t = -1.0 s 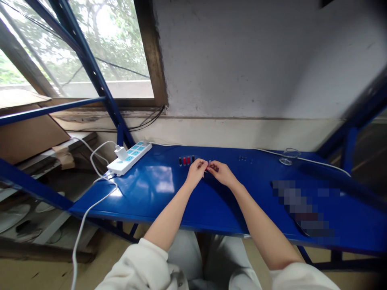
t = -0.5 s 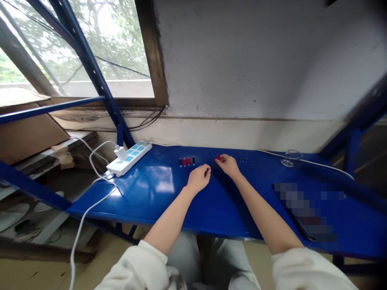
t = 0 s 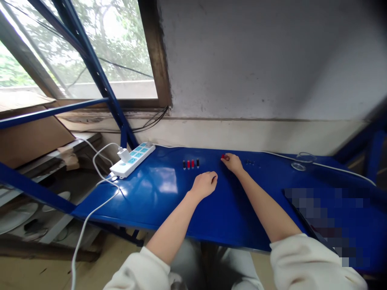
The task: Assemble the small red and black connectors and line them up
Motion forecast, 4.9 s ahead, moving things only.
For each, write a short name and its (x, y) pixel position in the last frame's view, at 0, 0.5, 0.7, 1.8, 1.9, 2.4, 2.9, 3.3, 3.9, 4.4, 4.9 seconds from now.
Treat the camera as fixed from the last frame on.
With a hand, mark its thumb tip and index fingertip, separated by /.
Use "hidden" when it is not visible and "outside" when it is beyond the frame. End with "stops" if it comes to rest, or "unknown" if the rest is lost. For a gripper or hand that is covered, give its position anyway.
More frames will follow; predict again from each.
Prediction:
black connector: (198, 163) (198, 163) (198, 163) (213, 165) (213, 165) (214, 166) (213, 166) (210, 166) (212, 168) (220, 167) (223, 162)
left hand: (216, 178)/(218, 180) (215, 177)/(218, 179) (210, 173)/(210, 164) (210, 165)/(210, 163) (212, 166)/(212, 163) (213, 166)/(213, 165) (210, 164)/(211, 173) (204, 160)/(204, 171) (214, 166)/(212, 168) (213, 171)/(213, 170) (216, 177)/(218, 179)
right hand: (223, 159)/(224, 160) (225, 161)/(225, 160) (225, 162)/(226, 161) (224, 162)/(221, 170) (226, 162)/(222, 173) (223, 163)/(220, 173) (220, 164)/(218, 173) (221, 165)/(219, 172) (215, 170)/(215, 171) (219, 170)/(222, 173) (223, 162)/(225, 165)

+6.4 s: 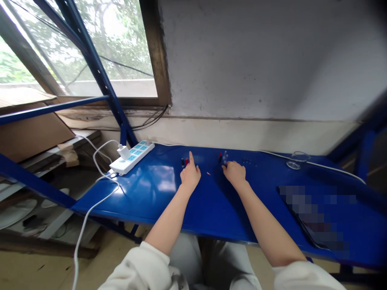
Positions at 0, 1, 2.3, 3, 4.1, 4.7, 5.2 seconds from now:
red connector: hidden (212, 163) (206, 163) (219, 166) (221, 162) stops
red connector: (187, 162) (187, 162) (187, 162) (187, 162) (187, 162) (199, 164) (212, 165)
left hand: (198, 167)/(190, 153) (207, 163)/(207, 161) (207, 162)/(206, 163) (221, 169)/(220, 168) (214, 166)/(211, 159) (190, 163)/(190, 159) (209, 162)/(211, 163)
right hand: (224, 166)/(227, 168) (219, 161)/(218, 170) (227, 166)/(227, 165) (226, 166)/(227, 167) (227, 170)/(230, 172) (217, 171)/(220, 176) (216, 162)/(215, 172)

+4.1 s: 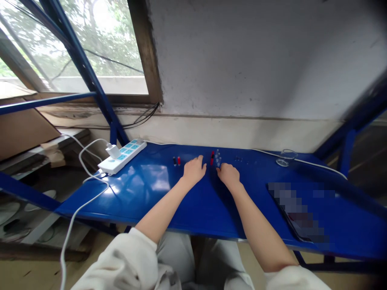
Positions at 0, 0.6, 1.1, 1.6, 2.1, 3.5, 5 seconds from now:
red connector: (179, 161) (191, 163) (203, 164) (200, 161) (199, 161) (211, 163) hidden
black connector: (175, 161) (175, 161) (175, 161) (175, 161) (175, 161) (175, 161) (185, 156)
left hand: (205, 165)/(203, 158) (182, 162)/(182, 158) (201, 161)/(202, 162) (196, 159)/(198, 159) (198, 160)/(201, 159) (213, 165)/(211, 166) (183, 155)/(185, 156)
right hand: (219, 169)/(222, 170) (209, 169)/(212, 174) (207, 161)/(207, 171) (206, 163)/(206, 164) (205, 165)/(203, 163) (221, 171)/(220, 170) (203, 168)/(206, 173)

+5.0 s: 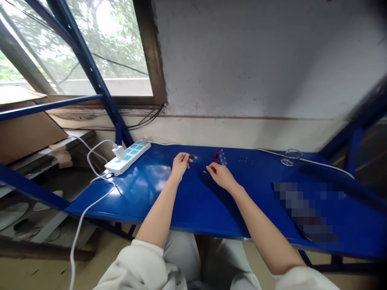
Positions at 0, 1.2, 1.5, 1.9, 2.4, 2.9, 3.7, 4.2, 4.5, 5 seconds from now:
black connector: (190, 156) (204, 161) (204, 162) (203, 162) (200, 162) (199, 159) (201, 158) (198, 157) (211, 169) (213, 169)
left hand: (188, 155)/(189, 156) (203, 159)/(203, 161) (202, 158)/(203, 160) (200, 158)/(199, 167) (198, 155)/(194, 166) (196, 155)/(192, 164) (202, 159)/(204, 160) (202, 159)/(199, 162) (216, 172)/(213, 171) (217, 173)/(213, 172)
right hand: (208, 167)/(210, 172) (212, 160)/(213, 170) (210, 160)/(211, 169) (209, 161)/(210, 169) (208, 163)/(208, 168) (208, 163)/(208, 164) (209, 164)/(206, 160) (220, 168)/(220, 170) (226, 173)/(226, 173) (224, 174)/(226, 174)

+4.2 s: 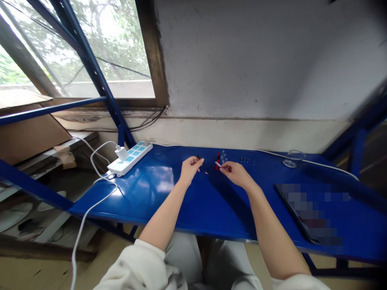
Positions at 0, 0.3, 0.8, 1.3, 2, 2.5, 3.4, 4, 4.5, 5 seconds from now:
black connector: (200, 158) (213, 170) (214, 171) (213, 168) (211, 163) (210, 163) (211, 163) (211, 162) (208, 165) (183, 159)
left hand: (203, 160)/(201, 164) (217, 174)/(214, 173) (218, 174)/(215, 174) (218, 173)/(220, 167) (214, 163)/(215, 162) (214, 162)/(213, 162) (217, 163)/(215, 162) (216, 163)/(215, 162) (214, 168)/(213, 168) (188, 159)/(186, 162)
right hand: (221, 169)/(221, 171) (227, 174)/(228, 174) (226, 175)/(228, 175) (225, 175)/(228, 174) (220, 174)/(221, 174) (219, 173)/(220, 173) (219, 169)/(219, 169) (218, 167)/(219, 167) (216, 170)/(215, 169) (215, 169)/(213, 165)

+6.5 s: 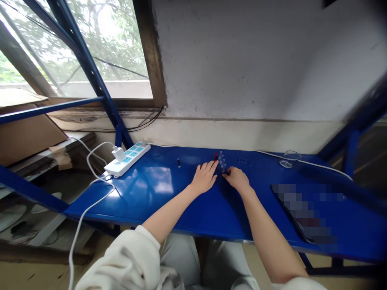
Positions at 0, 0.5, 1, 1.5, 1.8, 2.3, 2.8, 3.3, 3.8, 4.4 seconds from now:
red connector: (214, 167) (214, 166) (208, 165) (209, 165) (209, 165) (208, 165) (208, 164) (208, 166) (206, 165) (212, 171)
left hand: (217, 175)/(220, 162) (213, 167)/(214, 167) (204, 166)/(204, 165) (205, 166)/(205, 165) (205, 166)/(205, 164) (204, 165)/(203, 162) (203, 165)/(203, 162) (206, 166)/(205, 163) (202, 164)/(202, 161) (210, 170)/(210, 168)
right hand: (224, 174)/(227, 173) (223, 174)/(225, 172) (222, 172)/(224, 173) (213, 173)/(214, 173) stops

